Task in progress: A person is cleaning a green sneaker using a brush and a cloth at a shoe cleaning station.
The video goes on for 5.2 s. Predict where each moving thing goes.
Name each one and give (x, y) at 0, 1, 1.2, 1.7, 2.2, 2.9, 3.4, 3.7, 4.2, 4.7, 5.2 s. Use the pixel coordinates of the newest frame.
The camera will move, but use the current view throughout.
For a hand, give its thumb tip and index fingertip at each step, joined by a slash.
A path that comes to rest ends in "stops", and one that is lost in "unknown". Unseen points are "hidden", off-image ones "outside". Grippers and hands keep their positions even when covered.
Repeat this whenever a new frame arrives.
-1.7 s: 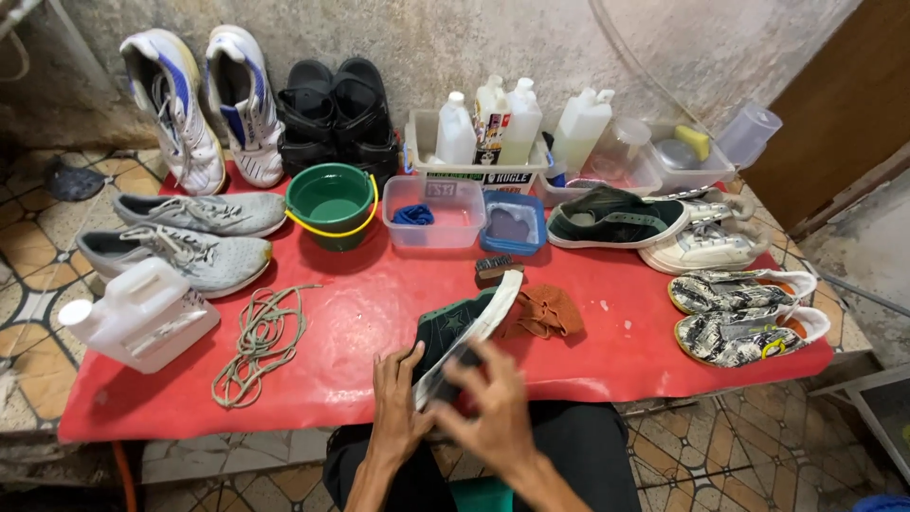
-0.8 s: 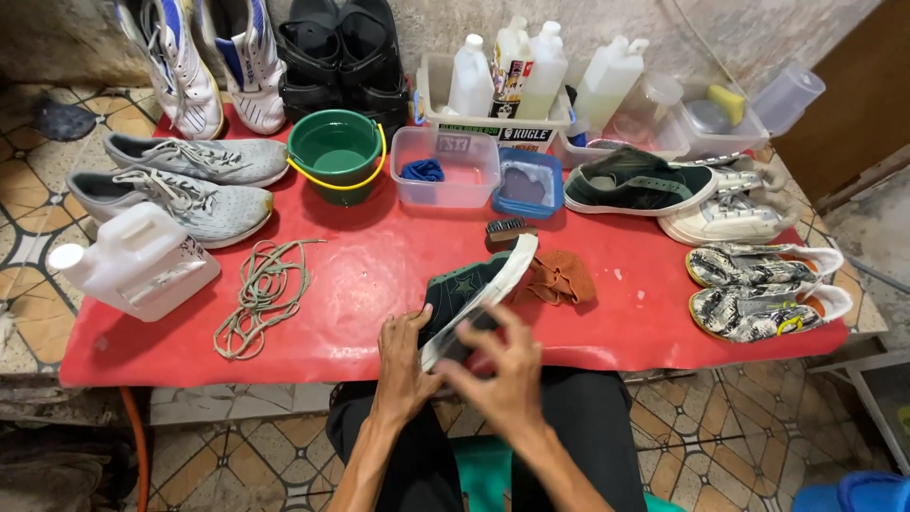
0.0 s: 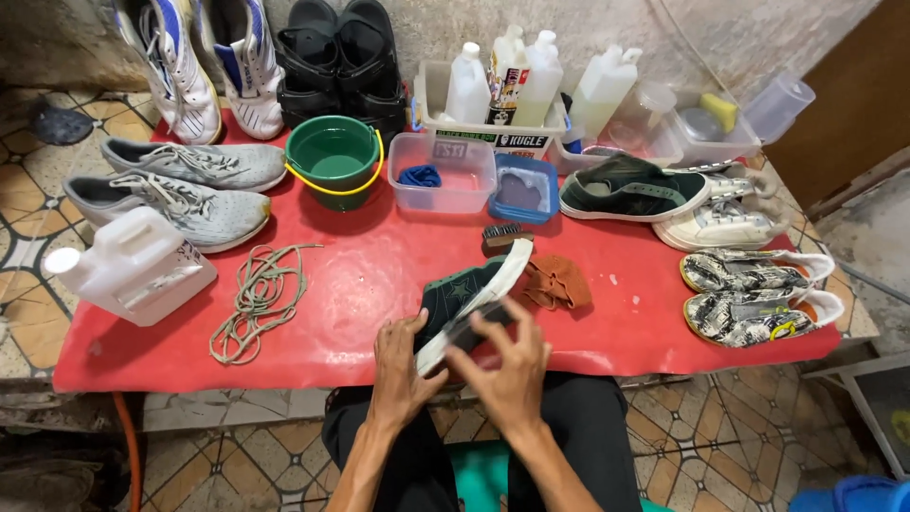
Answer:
green sneaker with white sole: (466, 299) (468, 296) (470, 298) (469, 297) (466, 297) (467, 300) (481, 333) (484, 338) stops
black scrubbing brush: (476, 329) (457, 348) (478, 333) (499, 309) (503, 296) (481, 331) (512, 367) (511, 388) (537, 373) (534, 363) (513, 383)
left hand: (452, 366)/(427, 311) (455, 387)/(429, 311) (453, 365)/(430, 313) (447, 364)/(429, 309) (446, 364)/(428, 309) (440, 376)/(422, 322) (477, 386)/(437, 319) (490, 388)/(446, 333) (497, 397)/(456, 335) (499, 397)/(459, 334) (484, 395)/(447, 330)
right hand: (439, 359)/(462, 327) (435, 383)/(452, 341) (454, 364)/(466, 331) (477, 342)/(491, 308) (480, 328)/(491, 300) (459, 360)/(476, 325) (502, 389)/(518, 350) (487, 415)/(511, 369) (512, 390)/(540, 356) (520, 376)/(540, 345) (507, 400)/(526, 365)

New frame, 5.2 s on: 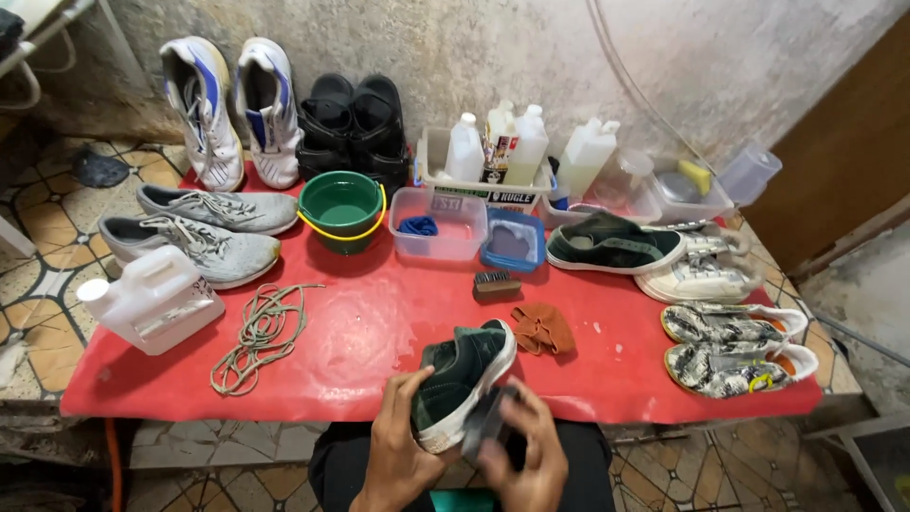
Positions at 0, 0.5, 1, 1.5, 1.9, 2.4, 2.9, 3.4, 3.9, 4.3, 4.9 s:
black scrubbing brush: (488, 422) (487, 431) (497, 411) (499, 410) (503, 409) (502, 406) (489, 429) (493, 428) (507, 411) (492, 430) (488, 423)
left hand: (462, 434)/(430, 369) (453, 438)/(437, 371) (474, 436)/(433, 370) (476, 431)/(431, 371) (474, 435)/(434, 371) (471, 437)/(431, 373) (451, 437)/(434, 376) (475, 449)/(439, 377) (478, 440)/(441, 376) (456, 444)/(437, 377) (463, 438)/(431, 373)
right hand: (482, 439)/(500, 404) (471, 455)/(493, 419) (485, 426)/(506, 396) (492, 427)/(508, 397) (483, 433)/(508, 399) (488, 422)/(506, 389) (458, 465)/(487, 418) (456, 459)/(488, 419) (480, 429)/(510, 396) (475, 461)/(498, 420) (474, 456)/(492, 413)

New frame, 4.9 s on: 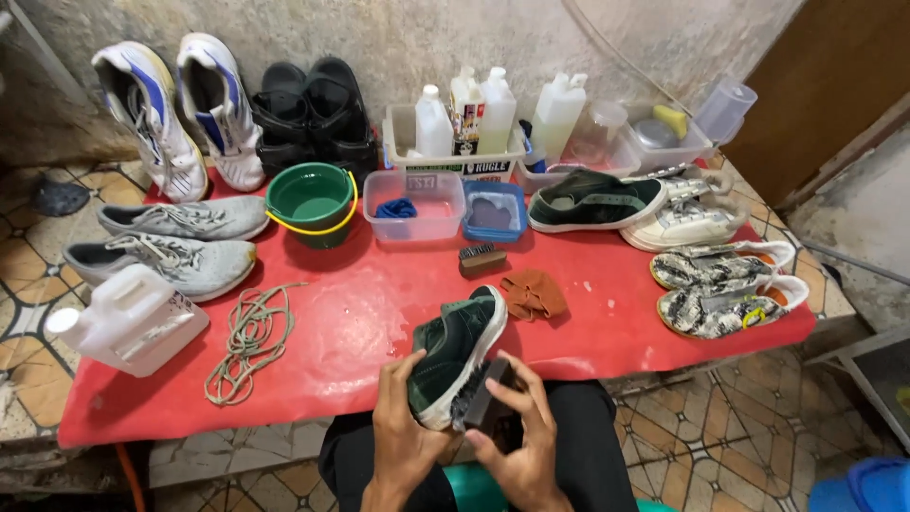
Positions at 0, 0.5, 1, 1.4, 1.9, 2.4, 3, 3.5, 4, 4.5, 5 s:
green sneaker with white sole: (455, 353) (452, 360) (443, 380) (443, 379) (449, 379) (450, 381) (448, 380) (448, 380) (435, 380) (436, 378) (446, 375)
black scrubbing brush: (483, 394) (501, 370) (499, 387) (494, 416) (496, 417) (527, 398) (512, 406) (510, 396) (488, 389) (499, 391) (514, 398)
left hand: (462, 412)/(422, 354) (457, 410)/(424, 349) (478, 417)/(415, 349) (481, 431)/(413, 348) (480, 423)/(434, 358) (481, 423)/(433, 355) (477, 425)/(432, 356) (483, 420)/(432, 354) (466, 416)/(408, 350) (465, 421)/(413, 349) (475, 411)/(434, 350)
right hand: (473, 428)/(487, 384) (492, 387)/(505, 359) (505, 397)/(509, 366) (468, 461)/(501, 402) (460, 457)/(495, 410) (489, 414)/(524, 379) (479, 431)/(504, 393) (495, 416)/(519, 379) (495, 400)/(500, 369) (492, 412)/(511, 376) (473, 428)/(510, 390)

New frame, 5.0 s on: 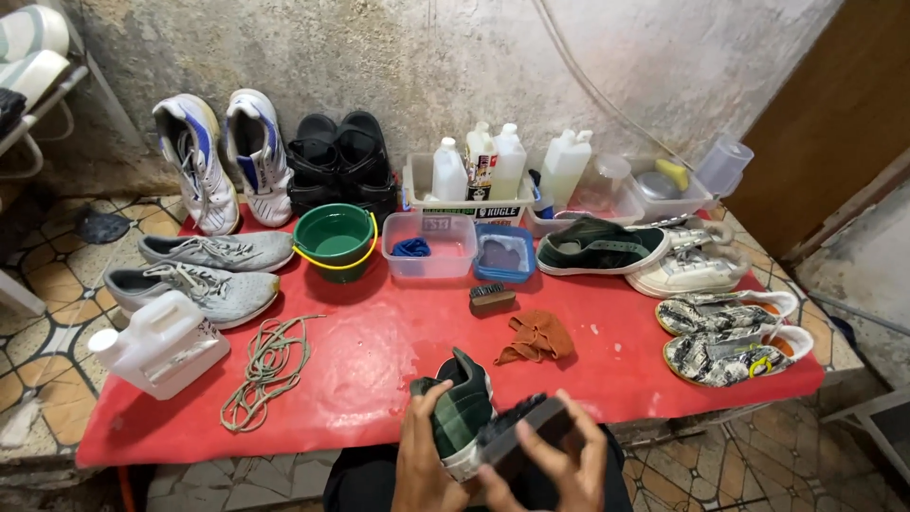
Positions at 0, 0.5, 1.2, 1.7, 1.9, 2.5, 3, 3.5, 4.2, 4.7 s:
black scrubbing brush: (523, 434) (527, 431) (524, 442) (537, 433) (539, 436) (549, 430) (535, 446) (503, 458) (537, 435) (520, 433)
left hand: (485, 448)/(446, 385) (483, 458)/(452, 385) (494, 452)/(454, 389) (498, 472)/(450, 392) (501, 461)/(453, 387) (489, 476)/(449, 385) (493, 474)/(454, 382) (477, 448)/(448, 383) (477, 471)/(450, 385) (494, 466)/(440, 377)
right hand: (483, 463)/(520, 425) (487, 463)/(529, 426) (492, 482)/(526, 430) (516, 462)/(542, 419) (505, 470)/(543, 425) (503, 469)/(544, 426) (494, 479)/(537, 441) (477, 511)/(491, 462) (494, 464)/(533, 427) (487, 479)/(530, 422)

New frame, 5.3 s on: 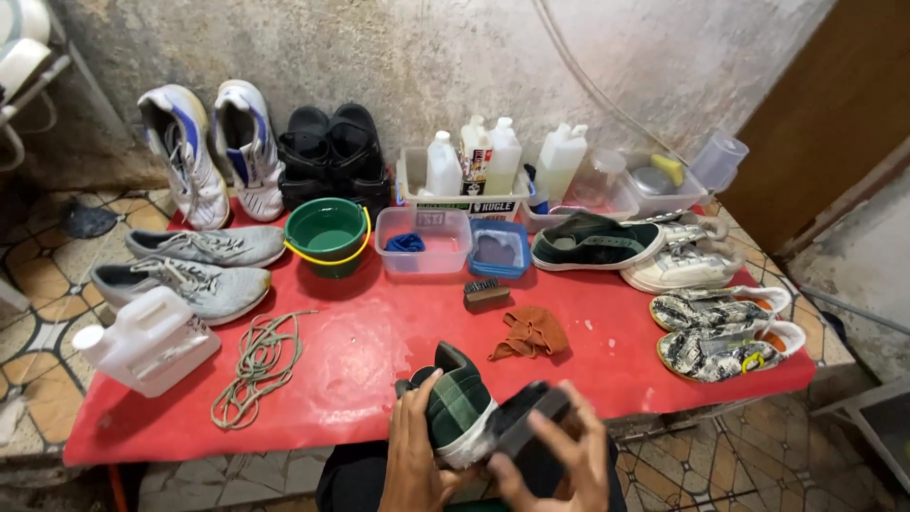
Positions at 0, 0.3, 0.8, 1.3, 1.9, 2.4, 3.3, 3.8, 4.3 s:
black scrubbing brush: (529, 422) (532, 423) (509, 432) (487, 451) (511, 414) (504, 419) (505, 427) (493, 428) (478, 452)
left hand: (482, 469)/(433, 376) (481, 462)/(437, 377) (487, 456)/(424, 375) (464, 438)/(422, 377) (475, 448)/(417, 377) (472, 440)/(410, 376) (473, 443)/(425, 375) (477, 444)/(427, 375) (440, 431)/(431, 376)
right hand: (494, 458)/(533, 416) (500, 455)/(534, 414) (477, 475)/(517, 421) (485, 468)/(526, 415) (508, 439)/(524, 405) (495, 450)/(514, 408) (472, 463)/(501, 427) (492, 443)/(538, 393) (471, 476)/(504, 429)

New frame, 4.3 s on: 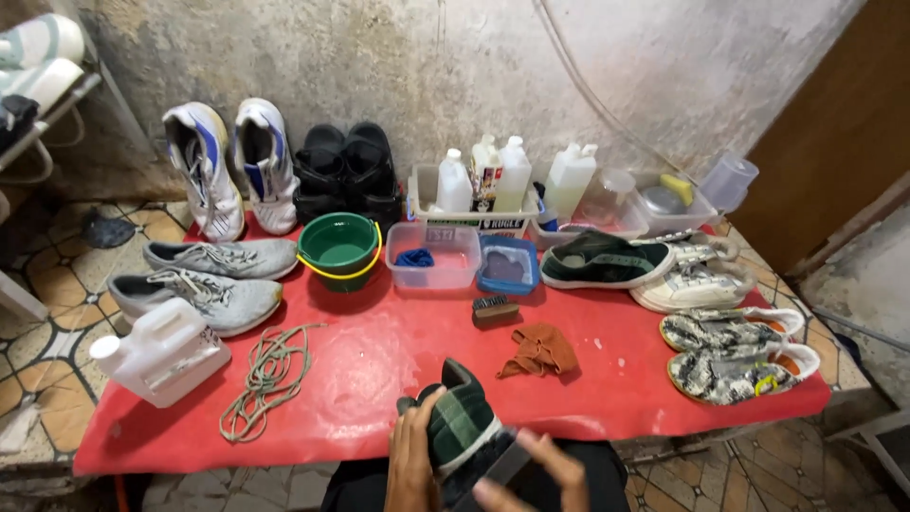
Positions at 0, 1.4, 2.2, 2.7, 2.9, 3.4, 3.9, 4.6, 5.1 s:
green sneaker with white sole: (459, 418) (365, 422) (354, 421) (367, 419) (372, 419) (386, 417) (410, 418) (418, 413) (413, 410)
black scrubbing brush: (486, 471) (614, 390) stops
orange cloth: (543, 351) (533, 349) (472, 376) (456, 390) (459, 399) (444, 422) (465, 422) (484, 425) (471, 423)
left hand: (447, 448)/(439, 391) (313, 453)/(308, 401) (284, 447)/(288, 401) (312, 446)/(315, 391) (374, 464)/(321, 385) (408, 451)/(354, 381) (443, 444)/(387, 370) (439, 449)/(385, 381) (441, 453)/(391, 393)
right hand: (479, 494)/(512, 447) (531, 364)/(541, 337) (464, 383)/(472, 375) (451, 406)/(445, 391) (451, 419)/(447, 398) (434, 452)/(441, 420) (494, 426)/(462, 407) (374, 466)/(377, 463) (520, 447)/(515, 473)

